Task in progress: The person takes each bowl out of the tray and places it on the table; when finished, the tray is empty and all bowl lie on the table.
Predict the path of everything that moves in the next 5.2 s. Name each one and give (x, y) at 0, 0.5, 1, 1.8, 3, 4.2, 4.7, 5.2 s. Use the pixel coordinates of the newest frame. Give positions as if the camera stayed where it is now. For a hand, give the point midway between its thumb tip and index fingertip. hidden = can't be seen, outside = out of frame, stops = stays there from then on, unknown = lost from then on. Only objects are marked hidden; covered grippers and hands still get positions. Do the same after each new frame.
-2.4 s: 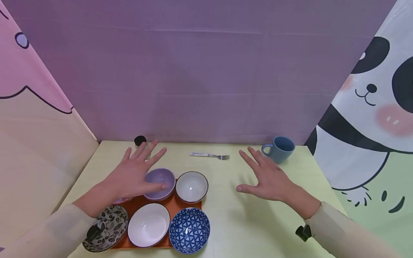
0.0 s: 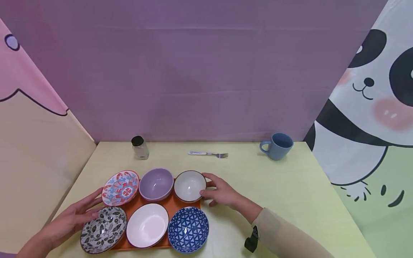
small off-white bowl with dark rim: (190, 186) (190, 186) (191, 186) (206, 175) (231, 177) stops
purple bowl: (156, 185) (156, 185) (158, 185) (167, 184) (178, 184) stops
red and blue floral bowl: (121, 188) (121, 188) (121, 188) (131, 188) (142, 188) stops
left hand: (97, 197) (97, 196) (97, 196) (105, 195) (114, 196) (108, 192) stops
right hand: (194, 181) (196, 180) (198, 179) (213, 171) (236, 175) (237, 172) (212, 172) (188, 180)

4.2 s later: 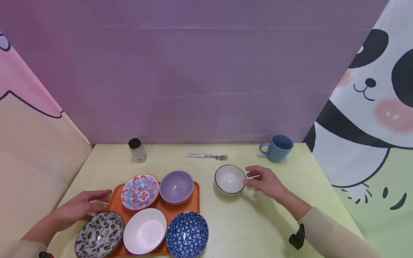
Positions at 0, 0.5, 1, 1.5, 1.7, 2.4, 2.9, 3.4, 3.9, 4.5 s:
purple bowl: (177, 187) (177, 187) (177, 187) (177, 187) (177, 187) (177, 188) (176, 188) (177, 186) (194, 176) (236, 167)
right hand: (237, 174) (211, 175) (187, 183) (183, 184) (181, 185) (182, 183) (182, 182) (185, 179) (202, 170) (244, 163)

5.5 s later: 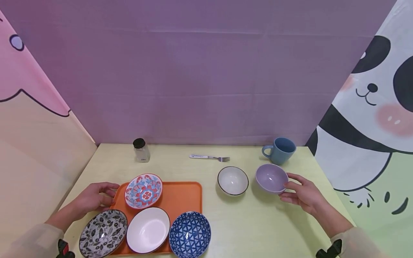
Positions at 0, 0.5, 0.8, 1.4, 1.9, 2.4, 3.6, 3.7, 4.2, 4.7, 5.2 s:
right hand: (276, 178) (275, 181) (276, 181) (276, 183) (274, 173) (232, 162) (158, 184) (156, 185) (153, 186) stops

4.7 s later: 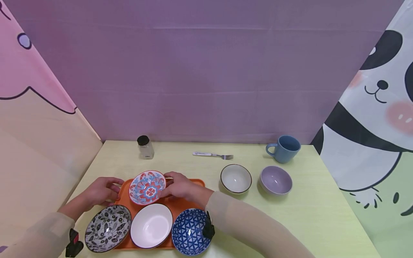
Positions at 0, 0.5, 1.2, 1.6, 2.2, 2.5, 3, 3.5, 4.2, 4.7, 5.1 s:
red and blue floral bowl: (148, 188) (148, 187) (155, 186) (159, 183) (183, 178) (199, 173) (230, 163) (268, 163) (309, 171) (313, 181) (312, 183)
right hand: (156, 184) (154, 185) (161, 180) (166, 177) (191, 173) (207, 169) (238, 161) (275, 163) (313, 175) (315, 185) (314, 186)

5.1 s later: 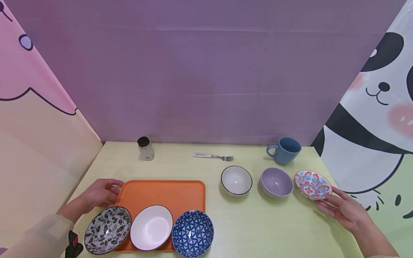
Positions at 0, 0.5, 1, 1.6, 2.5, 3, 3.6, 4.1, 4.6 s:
right hand: (315, 188) (319, 188) (318, 188) (313, 179) (240, 194) (215, 211) (201, 224) stops

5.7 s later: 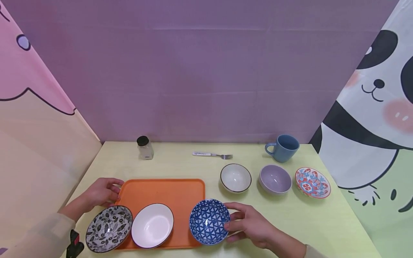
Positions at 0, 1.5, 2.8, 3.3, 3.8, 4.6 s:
blue triangle-patterned bowl: (210, 222) (236, 221) (238, 217) stops
right hand: (216, 213) (241, 214) (238, 197) (188, 204) (169, 212) (161, 215)

